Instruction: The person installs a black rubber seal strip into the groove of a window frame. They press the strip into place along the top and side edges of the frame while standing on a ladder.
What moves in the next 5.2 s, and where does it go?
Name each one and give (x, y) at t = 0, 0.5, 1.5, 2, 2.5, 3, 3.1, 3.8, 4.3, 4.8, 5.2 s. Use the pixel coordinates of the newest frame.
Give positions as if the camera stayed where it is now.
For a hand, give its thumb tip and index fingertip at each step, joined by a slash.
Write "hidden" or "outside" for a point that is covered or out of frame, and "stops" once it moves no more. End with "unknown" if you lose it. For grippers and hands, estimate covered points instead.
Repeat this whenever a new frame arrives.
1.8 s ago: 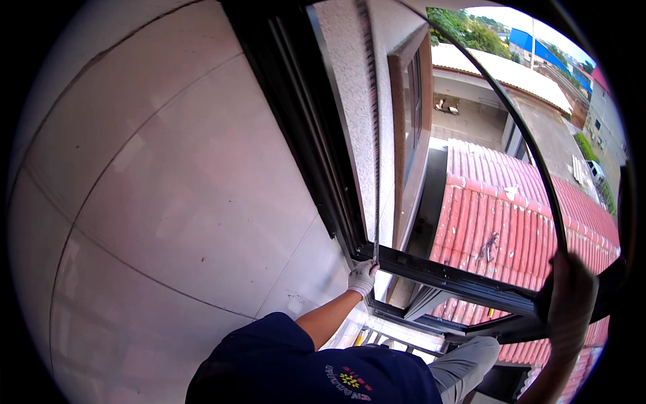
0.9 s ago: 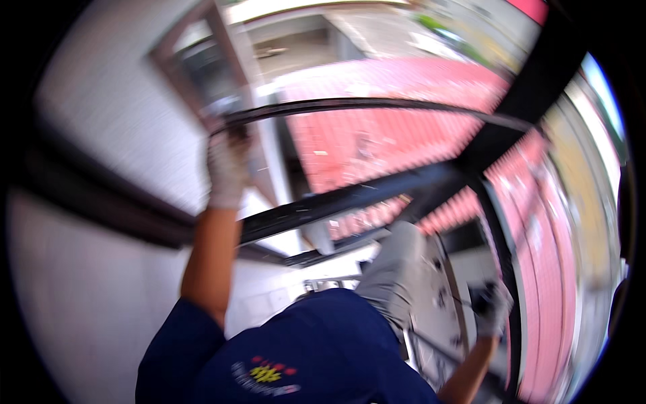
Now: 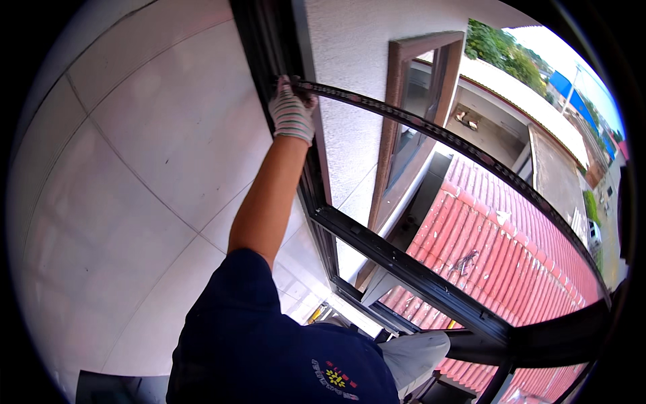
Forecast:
black tape measure: (454, 141) hidden (577, 362) (579, 353) (580, 352) outside outside (463, 398) (379, 356) (380, 347) (400, 310)
left hand: (283, 76)/(292, 77) (250, 85)/(261, 90) (265, 79)/(276, 83) (263, 78)/(273, 83) (270, 80)/(273, 79) (324, 253)/(332, 254) (333, 277)/(339, 274) (362, 302)/(367, 297) (323, 219)/(321, 217) stops

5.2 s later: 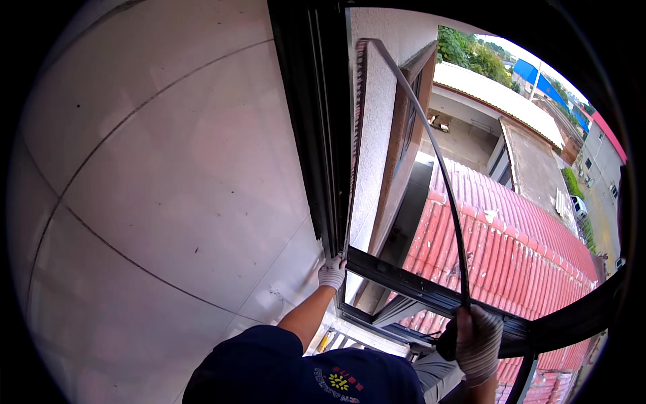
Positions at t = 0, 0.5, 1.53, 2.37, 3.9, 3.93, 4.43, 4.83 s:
black tape measure: (450, 340) (498, 288) (521, 263) outside (554, 382) (558, 376) (584, 351) (584, 353)
left hand: (345, 260)/(340, 258) (337, 259)/(333, 258) (338, 258)/(334, 256) (405, 309)/(403, 304) (524, 333)/(521, 330) stops
right hand: (462, 312)/(456, 317) (503, 240)/(498, 260) (526, 206)/(521, 219) (483, 391)/(482, 389) unknown

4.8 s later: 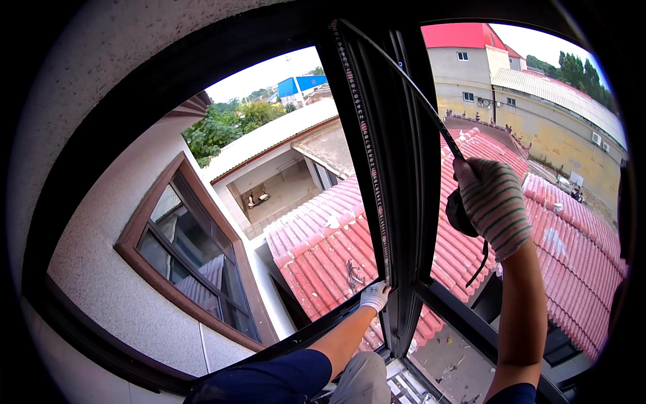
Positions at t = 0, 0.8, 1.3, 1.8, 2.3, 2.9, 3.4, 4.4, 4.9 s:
black tape measure: (462, 212) (464, 206) (463, 208) (452, 212) (409, 360) outside outside outside (346, 398)
left hand: (390, 287)/(386, 285) (390, 286)/(386, 284) (390, 286)/(387, 284) (386, 288)/(382, 287) (368, 326)/(366, 324) (360, 380)/(371, 378) (305, 387)/(308, 371) (308, 394)/(306, 377) (339, 400)/(346, 393)
right hand: (461, 161)/(463, 180) (458, 155)/(466, 170) (458, 155)/(465, 169) (454, 159)/(461, 178) (430, 358)/(430, 355) outside (419, 399)/(411, 403) (383, 396)/(380, 387) (350, 394)/(370, 379)

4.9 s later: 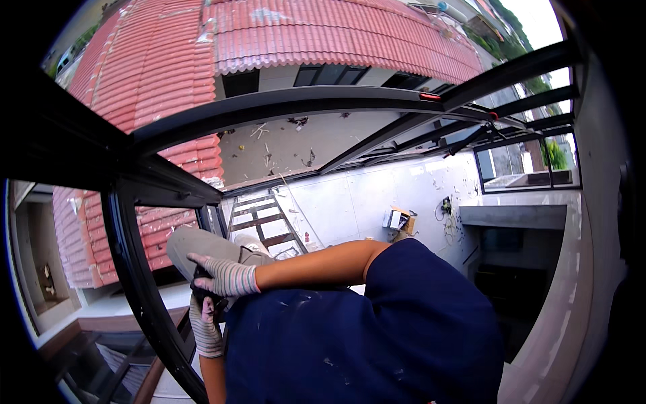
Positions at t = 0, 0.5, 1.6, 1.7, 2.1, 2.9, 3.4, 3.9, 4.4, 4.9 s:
black tape measure: (205, 288) (193, 288) (247, 183) (242, 182) (136, 163) (134, 155) (152, 139) (149, 115) (135, 125) (133, 130)
left hand: (204, 296)/(201, 282) (206, 293)/(183, 283) (194, 312)/(179, 304) (187, 315)/(172, 309) (199, 318)/(188, 313) (211, 326)/(203, 322) (223, 325)/(214, 322) (230, 323)/(221, 320) (230, 334)/(222, 333) (227, 332)/(220, 331)
right hand: (198, 283)/(190, 254) (201, 299)/(194, 263) (241, 167)/(235, 177) (233, 164)/(230, 175) (144, 176)/(143, 156) (139, 167)/(139, 150) (156, 148)/(155, 137) (145, 125)/(142, 118) (133, 135)/(130, 123) (135, 134)/(129, 121)

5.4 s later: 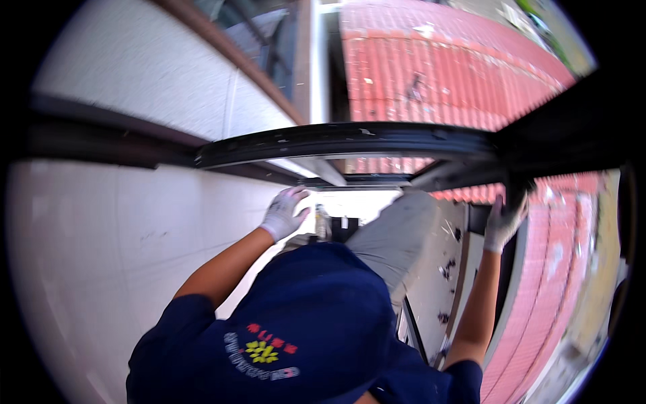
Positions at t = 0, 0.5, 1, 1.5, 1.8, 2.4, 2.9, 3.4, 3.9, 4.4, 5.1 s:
left hand: (309, 210)/(307, 195) (255, 165)/(240, 152) (232, 157)/(210, 150) (237, 165)/(217, 157) (238, 169)/(215, 158) (247, 174)/(217, 162) (248, 171)/(217, 161) (245, 175)/(209, 164) (229, 183)/(200, 173) (220, 178)/(193, 169) (228, 182)/(199, 163)
right hand: (501, 196)/(524, 190) (418, 224)/(430, 206) (422, 223)/(430, 208) (428, 225)/(434, 212) (430, 221)/(436, 208) (422, 208)/(438, 202) (415, 211)/(432, 211) (402, 222)/(418, 216) (398, 213)/(414, 203) (402, 214)/(417, 202) (476, 151)/(486, 146)

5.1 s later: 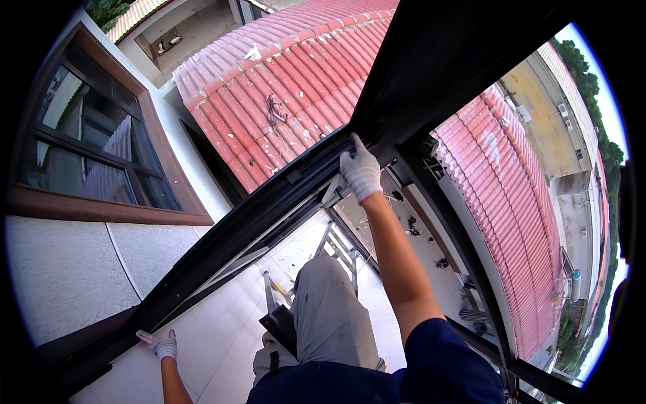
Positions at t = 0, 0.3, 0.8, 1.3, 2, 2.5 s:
left hand: (171, 330)/(137, 330) (167, 322)/(138, 326) (189, 311)/(160, 300) (215, 210)/(212, 184) (305, 204)/(311, 170) (327, 187)/(328, 153)
right hand: (347, 154)/(356, 138) (350, 162)/(356, 147) (379, 327)/(391, 319) (352, 353)/(359, 348) (358, 357)/(361, 354) (355, 358)/(360, 355)

